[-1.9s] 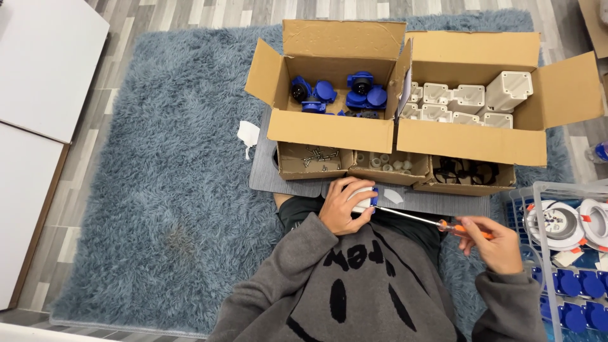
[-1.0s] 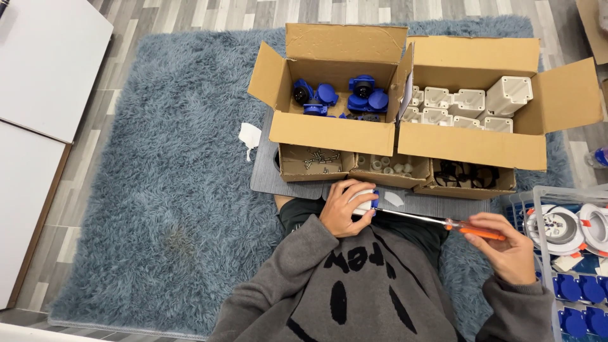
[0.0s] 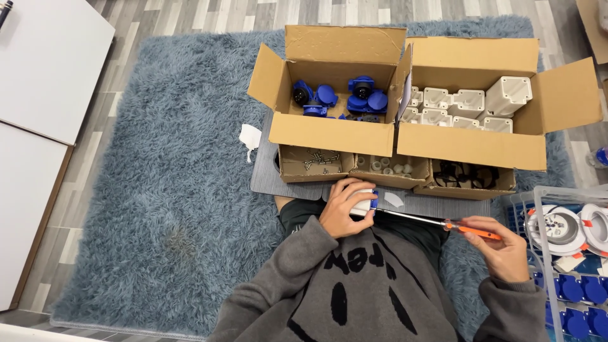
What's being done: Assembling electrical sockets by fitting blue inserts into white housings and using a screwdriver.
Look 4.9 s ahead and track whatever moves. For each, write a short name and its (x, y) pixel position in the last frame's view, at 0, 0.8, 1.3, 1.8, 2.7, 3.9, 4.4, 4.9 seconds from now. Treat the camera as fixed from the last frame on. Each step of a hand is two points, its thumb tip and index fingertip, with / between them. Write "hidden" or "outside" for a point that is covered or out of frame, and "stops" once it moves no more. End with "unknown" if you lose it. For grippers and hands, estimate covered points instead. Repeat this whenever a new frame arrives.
left hand: (370, 212)/(375, 197) (352, 181)/(352, 178) (370, 211)/(370, 198) (370, 217)/(369, 183) (376, 213)/(375, 199) (371, 214)/(378, 204) (368, 215)/(376, 205) (366, 214)/(373, 205)
right hand: (468, 238)/(470, 225) (477, 238)/(482, 230) (487, 230)/(486, 221) (481, 234)/(483, 220) (488, 232)/(490, 226) (470, 235)/(467, 224) (468, 237)/(469, 224) (466, 232)/(466, 222)

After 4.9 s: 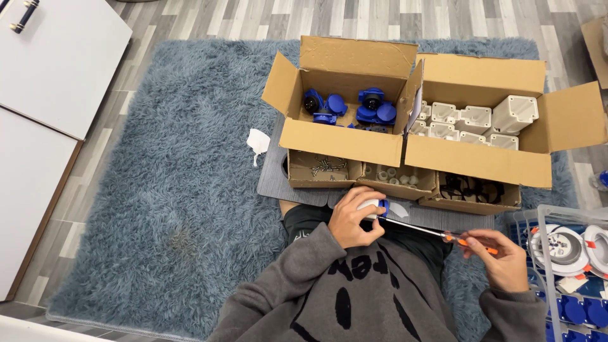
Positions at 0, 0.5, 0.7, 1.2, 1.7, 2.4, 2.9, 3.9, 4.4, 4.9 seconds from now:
orange-handled screwdriver: (443, 235) (443, 236) (444, 234) (446, 236) (454, 238) (461, 243) (457, 240) (447, 244) (444, 244) (439, 244)
left hand: (374, 220)/(382, 212) (375, 220)/(382, 212) (375, 220)/(383, 213) (376, 221)/(381, 215) (382, 221)/(382, 213) (346, 185)/(342, 186) (386, 229)/(374, 194) (379, 227)/(382, 216) stops
right hand: (471, 244)/(471, 234) (474, 238)/(469, 235) (473, 247)/(474, 235) (475, 248)/(476, 236) (483, 255)/(485, 248) (495, 264)/(498, 255) (501, 253)/(501, 243) (488, 252)/(488, 245) (482, 247)/(479, 243) (467, 257)/(471, 245)

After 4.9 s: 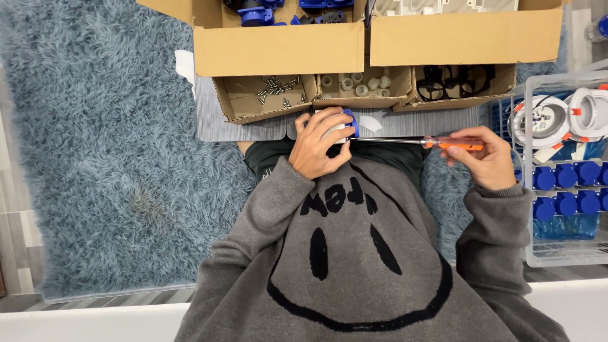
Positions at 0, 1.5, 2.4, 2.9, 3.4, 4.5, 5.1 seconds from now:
orange-handled screwdriver: (421, 143) (424, 142) (441, 138) (400, 165) (385, 171) (391, 172) (390, 184)
blue socket insert with hinged lid: (351, 123) (353, 124) (355, 119) (352, 135) (347, 130) (329, 139) (356, 182)
white socket housing: (337, 130) (337, 128) (337, 125) (329, 136) (332, 131) (314, 136) (318, 140)
left hand: (347, 141)/(354, 131) (348, 141)/(354, 134) (356, 135)/(365, 126) (275, 106)/(271, 107) (340, 153)/(352, 125) (336, 152)/(334, 119) (361, 202)/(352, 174)
right hand: (451, 153)/(456, 138) (455, 137)/(453, 132) (477, 144)/(478, 135) (430, 162)/(427, 154) (403, 181)/(393, 165) (417, 184)/(402, 168) (379, 170)/(373, 156)

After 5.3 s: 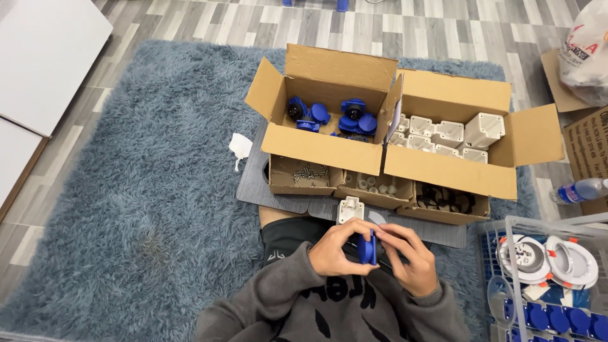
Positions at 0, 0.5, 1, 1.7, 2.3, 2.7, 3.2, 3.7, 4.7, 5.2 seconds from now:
orange-handled screwdriver: (395, 273) (399, 275) (388, 268) (402, 277) (412, 250) (402, 245) (396, 256) (394, 254) stops
blue socket insert with hinged lid: (367, 248) (353, 231) (349, 227) (335, 216) (337, 222) (339, 224) (335, 220) (336, 218) (335, 215) (330, 213)
left hand: (372, 268)/(367, 240) (362, 248)/(352, 222) (349, 238)/(360, 215) (325, 214)/(340, 203) (330, 208)/(344, 211) (337, 210)/(347, 216) (338, 211)/(347, 216) (338, 206)/(348, 213) (337, 204)/(347, 212) (333, 202)/(343, 207)
right hand: (384, 245)/(379, 235) (476, 224)/(476, 219) (404, 268)/(401, 254) (414, 290)/(402, 273) (429, 272)/(432, 253) (423, 266)/(423, 252) (417, 273)/(412, 258) (413, 272)/(409, 256) (408, 270)/(411, 252) (408, 269)/(413, 256)

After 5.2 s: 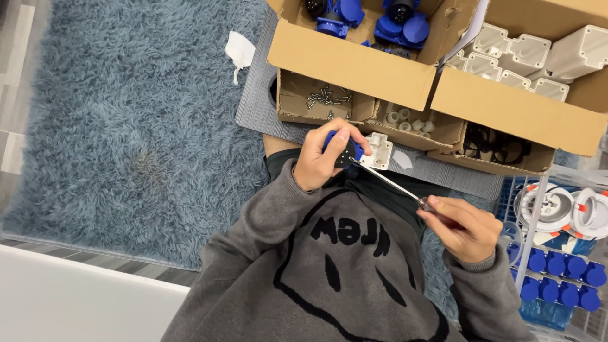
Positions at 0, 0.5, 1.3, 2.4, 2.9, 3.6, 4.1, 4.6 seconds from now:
orange-handled screwdriver: (417, 199) (415, 199) (378, 196) (397, 217) stops
blue socket insert with hinged lid: (342, 149) (347, 150) (320, 147) (373, 191) (377, 199) (374, 201) (370, 191) (370, 192)
left hand: (347, 134)/(360, 141) (351, 132)/(363, 142) (338, 145)/(337, 128) (370, 179)/(393, 171) (367, 178)/(385, 187) (364, 176)/(384, 191) (367, 173)/(385, 166) (374, 179)/(389, 173)
right hand: (422, 212)/(433, 200) (423, 208)/(431, 201) (392, 203)/(389, 195) (356, 197)/(386, 178) (390, 230)/(391, 185) (368, 232)/(389, 185) (357, 199)/(381, 182) (357, 191)/(379, 179)

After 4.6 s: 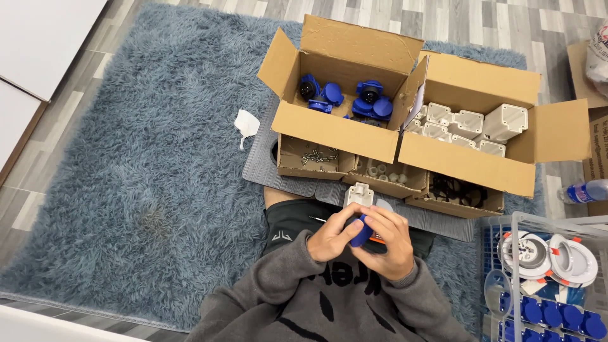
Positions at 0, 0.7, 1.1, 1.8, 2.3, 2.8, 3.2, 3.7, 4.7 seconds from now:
left hand: (361, 219)/(373, 216) (358, 223)/(367, 238) (359, 222)/(369, 234) (357, 227)/(373, 215) (356, 220)/(373, 211) (357, 219)/(367, 234) (357, 221)/(372, 228) (356, 222)/(371, 219) (356, 224)/(374, 210)
right hand: (349, 232)/(364, 217) (401, 231)/(384, 222) (394, 244)/(382, 221) (353, 249)/(372, 217) (352, 242)/(369, 216) (397, 235)/(382, 225) (376, 257)/(376, 223) (351, 254)/(368, 219) (348, 241)/(371, 212)

